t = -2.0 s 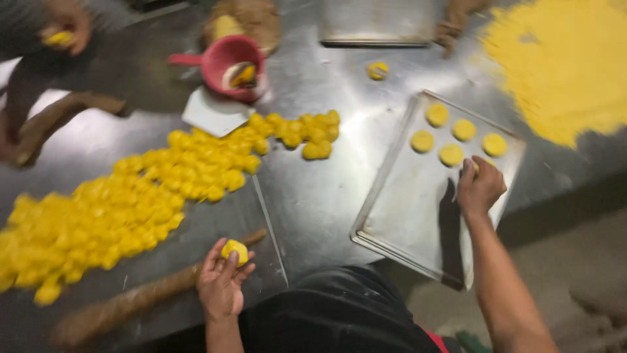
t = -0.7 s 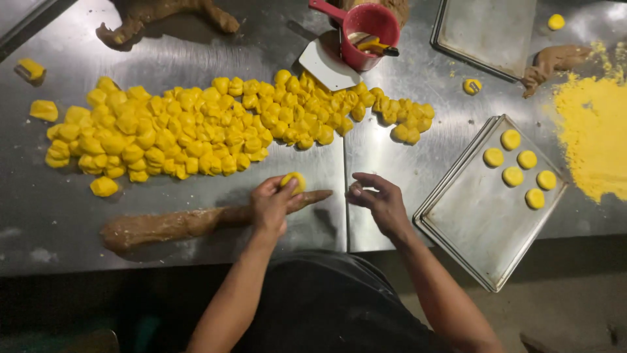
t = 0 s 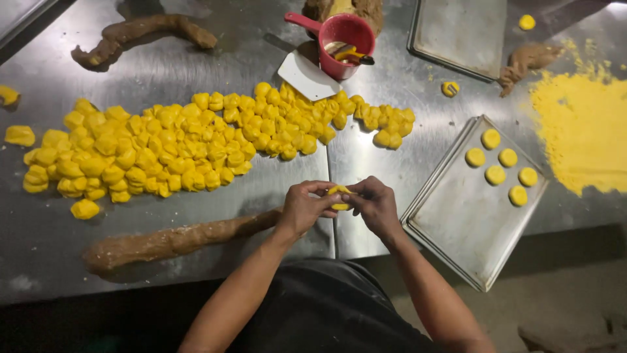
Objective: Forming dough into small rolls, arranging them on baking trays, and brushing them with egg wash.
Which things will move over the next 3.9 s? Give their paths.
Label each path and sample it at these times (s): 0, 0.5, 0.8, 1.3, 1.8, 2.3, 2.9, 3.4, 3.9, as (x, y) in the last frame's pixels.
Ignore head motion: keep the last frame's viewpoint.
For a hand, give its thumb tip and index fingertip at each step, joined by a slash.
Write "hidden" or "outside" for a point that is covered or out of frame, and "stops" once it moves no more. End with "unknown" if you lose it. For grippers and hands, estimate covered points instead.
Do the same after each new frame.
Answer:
yellow dough piece: (339, 197) (337, 197) (329, 217) (378, 232) (371, 228) (442, 221) (474, 189) stops
yellow dough piece: hidden hidden hidden hidden (211, 204) (322, 231) (374, 239) (260, 291) (267, 205)
left hand: (338, 196)/(339, 186) (336, 200)/(337, 194) (314, 207)/(314, 192) (157, 144)/(153, 137) (200, 214)/(188, 204) (287, 242)/(284, 228) (333, 242)/(326, 228) (240, 295)/(231, 278) (269, 203)/(270, 197)
right hand: (344, 197)/(345, 189) (351, 202)/(343, 192) (334, 220)/(330, 209) (385, 234)/(385, 228) (370, 204)/(389, 183) (440, 225)/(446, 216) (458, 190)/(465, 183) (311, 212)/(309, 205) (337, 207)/(338, 185)

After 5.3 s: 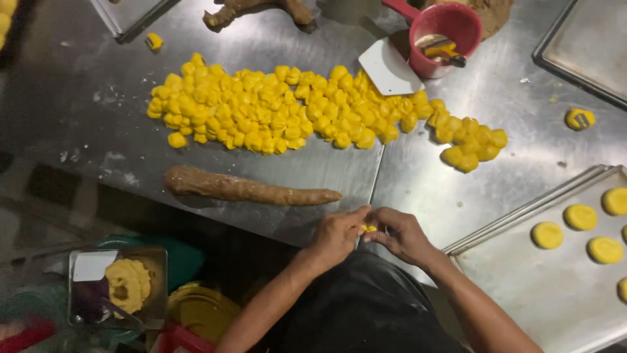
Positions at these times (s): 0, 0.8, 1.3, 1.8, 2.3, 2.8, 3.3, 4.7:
yellow dough piece: (368, 228) (380, 227) (386, 232) (532, 252) (552, 253) stops
yellow dough piece: (177, 140) (144, 145) (226, 173) (312, 207) (303, 227) (205, 232) (242, 173) (385, 226)
left hand: (358, 225)/(367, 206) (144, 153)/(140, 150) (224, 178)/(222, 166) (301, 205)/(302, 196) (292, 224)/(291, 216) (210, 236)/(210, 228) (273, 176)/(280, 170) (392, 225)/(398, 202)
right hand: (365, 239)/(369, 224) (383, 204)/(391, 209) (385, 240)/(395, 220) (522, 259)/(542, 252) (427, 209)/(430, 199) (296, 197)/(292, 187) (301, 191)/(306, 179) (388, 228)/(387, 218)

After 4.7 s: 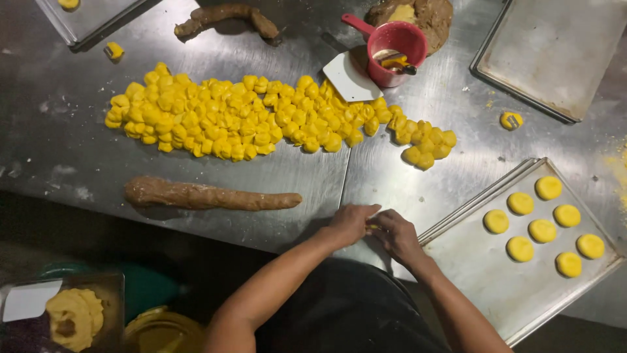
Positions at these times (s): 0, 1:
yellow dough piece: (371, 227) (349, 227)
left hand: (374, 229)/(379, 207) (247, 206)/(249, 192)
right hand: (370, 232)/(369, 222) (353, 196)/(374, 178)

